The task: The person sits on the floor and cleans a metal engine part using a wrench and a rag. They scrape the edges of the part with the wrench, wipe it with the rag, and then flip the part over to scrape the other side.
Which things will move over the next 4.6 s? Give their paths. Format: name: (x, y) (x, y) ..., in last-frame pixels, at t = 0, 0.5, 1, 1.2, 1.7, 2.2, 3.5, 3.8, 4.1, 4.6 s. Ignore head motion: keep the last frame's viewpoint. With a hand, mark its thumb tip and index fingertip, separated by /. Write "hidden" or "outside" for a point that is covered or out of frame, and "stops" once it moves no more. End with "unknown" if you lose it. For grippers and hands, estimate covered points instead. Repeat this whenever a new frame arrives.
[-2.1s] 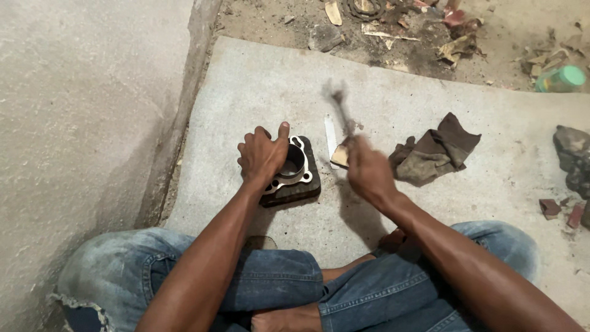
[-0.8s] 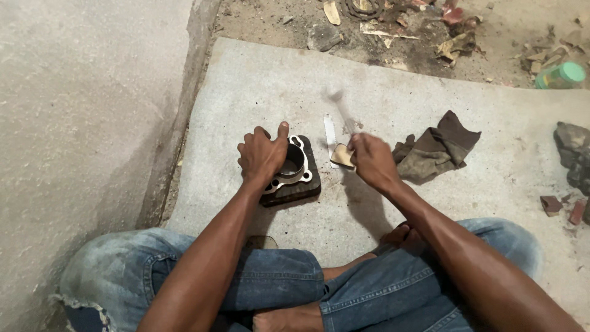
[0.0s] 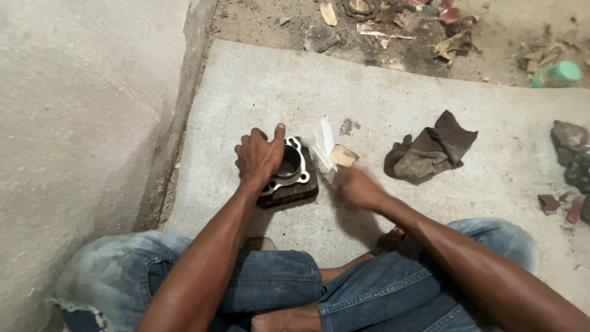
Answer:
silver open-end wrench: (324, 160) (335, 150) (319, 172) (350, 148) (323, 163) (329, 159) (322, 169) (325, 166) (323, 152) (330, 133)
right hand: (336, 163)/(339, 187) (342, 160)/(339, 179) (331, 180)/(328, 195) (340, 169)/(332, 180) (332, 175)/(328, 193) (331, 172)/(332, 191) (335, 175)/(333, 190) (338, 168)/(336, 187) (333, 155)/(341, 175) (344, 143)/(346, 159)

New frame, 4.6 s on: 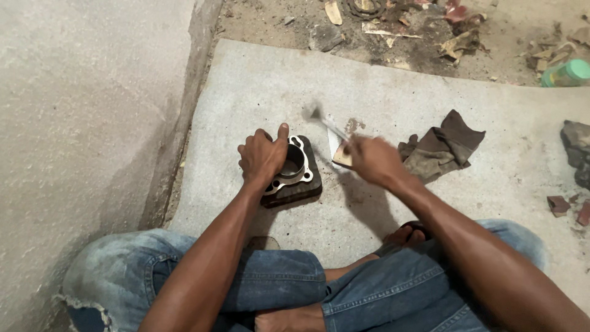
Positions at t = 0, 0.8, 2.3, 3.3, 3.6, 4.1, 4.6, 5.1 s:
silver open-end wrench: (336, 131) (346, 110) (343, 115) (327, 147) (359, 102) (325, 152) (346, 131) (377, 115)
right hand: (350, 141)/(351, 156) (355, 130)/(348, 143) (354, 125)/(354, 148) (333, 139)/(341, 164) (351, 127)/(346, 146) (333, 157)/(340, 179) (353, 142)/(348, 164) (359, 138)/(366, 140)

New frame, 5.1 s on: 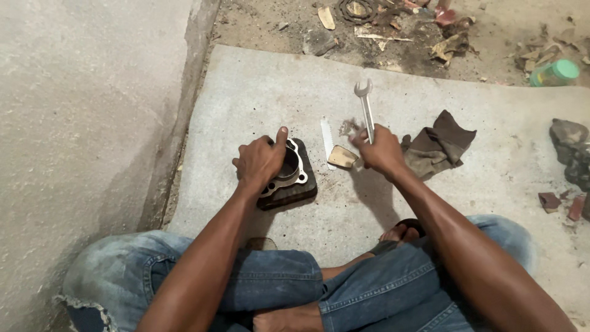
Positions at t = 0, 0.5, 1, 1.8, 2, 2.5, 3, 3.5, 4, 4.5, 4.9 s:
silver open-end wrench: (368, 117) (340, 130) (362, 115) (343, 135) (351, 132) (370, 98) (344, 87) (387, 76) (351, 93) (329, 91) (320, 95)
black finned engine cylinder block: (288, 174) (287, 184) (288, 176) (291, 151) (293, 151) (295, 152) (296, 151) (283, 124) (297, 139) (295, 146) (293, 157)
flat metal blade with a hole: (327, 142) (327, 142) (327, 142) (327, 142) (327, 140) (344, 100) (342, 109) (383, 95) (353, 111) (343, 109) (337, 109)
small tan block: (342, 158) (343, 163) (354, 161) stops
left hand: (285, 131)/(273, 151) (295, 175)/(269, 155) (291, 175)/(277, 124) (287, 180)/(258, 131) (282, 179)/(263, 129) (307, 176)/(264, 130) (316, 177)/(265, 126) (310, 153)/(255, 125) (284, 132)/(259, 115) (294, 125)/(280, 113) (325, 129)/(323, 120)
right hand: (352, 140)/(359, 142) (344, 162)/(352, 154) (348, 147)/(363, 147) (334, 166)/(344, 157) (342, 156)/(346, 151) (343, 127)/(354, 113) (324, 124)/(324, 129) (357, 105)/(356, 112) (330, 125)/(332, 132) (323, 131)/(327, 126) (319, 138)/(318, 122)

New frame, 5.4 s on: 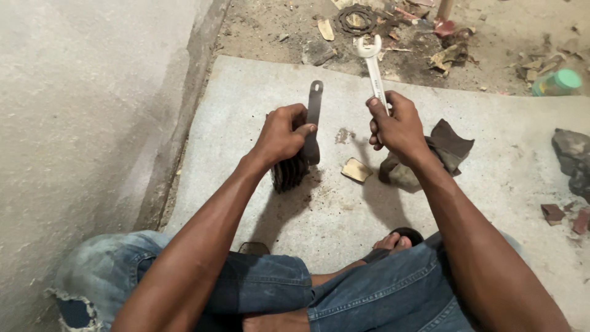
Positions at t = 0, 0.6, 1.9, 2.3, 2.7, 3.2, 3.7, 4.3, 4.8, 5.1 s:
silver open-end wrench: (377, 83) (350, 90) (361, 73) (356, 74) (360, 69) (362, 62) (363, 66) (347, 87) (359, 77) (367, 59)
right hand: (370, 100)/(369, 107) (355, 107)/(353, 82) (371, 93)/(368, 74) (363, 98)/(361, 79) (372, 88)/(369, 73) (372, 84)/(372, 67) (378, 83)/(370, 71) (366, 104)/(359, 90) (379, 90)/(370, 84) (383, 81)/(378, 71)

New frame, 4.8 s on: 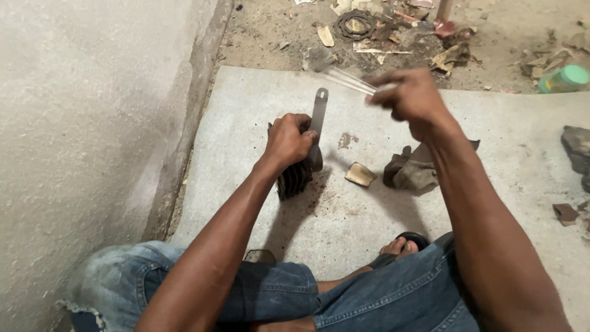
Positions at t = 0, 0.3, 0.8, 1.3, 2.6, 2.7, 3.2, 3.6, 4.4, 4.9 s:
silver open-end wrench: (354, 83) (361, 65) (348, 96) (354, 86) (354, 91) (362, 76) (349, 109) (362, 76) (368, 89) (367, 124)
flat metal blade with a hole: (317, 123) (318, 121) (318, 125) (315, 125) (318, 126) (319, 126) (313, 128) (310, 128) (316, 137) (316, 137)
left hand: (315, 133)/(314, 131) (314, 134)/(313, 132) (313, 136)/(311, 134) (311, 137)/(313, 134) (312, 139)/(317, 136) (311, 139)/(317, 136) (310, 138)/(308, 137) (308, 141)/(308, 139) (311, 144)/(311, 145) (311, 145)/(310, 146)
right hand: (374, 95)/(366, 90) (378, 86)/(373, 76) (369, 110)/(361, 101) (380, 98)/(366, 93) (371, 108)/(365, 93) (377, 96)/(376, 80) (358, 126)/(359, 106) (371, 107)/(375, 86) (372, 115)/(377, 89) (364, 141)/(360, 118)

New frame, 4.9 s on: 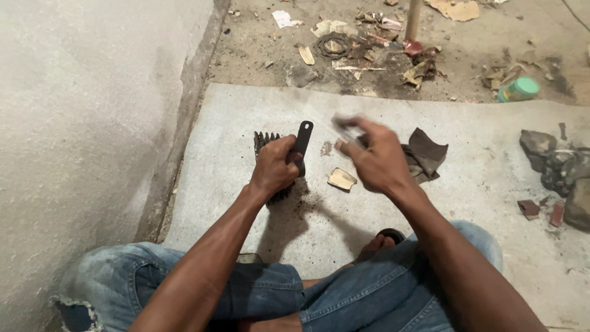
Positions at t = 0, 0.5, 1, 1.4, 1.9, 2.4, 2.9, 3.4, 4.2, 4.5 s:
silver open-end wrench: (343, 131) (329, 128) (332, 106) (332, 136) (330, 136) (345, 110) (346, 109) (343, 98) (342, 101) (353, 106)
flat metal blade with a hole: (301, 146) (300, 145) (301, 146) (301, 146) (301, 146) (296, 139) (302, 143) (303, 145) (306, 145) (288, 134)
left hand: (297, 154)/(296, 154) (297, 154)/(296, 156) (296, 152)/(296, 155) (298, 151)/(298, 153) (294, 158)/(298, 155) (293, 148)/(294, 148) (292, 153)/(297, 153) (294, 155)/(297, 156) (295, 157)/(300, 153) (287, 144)/(292, 138)
right hand: (341, 145)/(338, 125) (340, 147)/(338, 130) (350, 136)/(349, 116) (337, 151)/(333, 134) (335, 144)/(331, 126) (355, 132)/(356, 111) (353, 128)/(353, 109) (357, 129)/(359, 110) (354, 128)/(357, 107) (359, 129)/(363, 109)

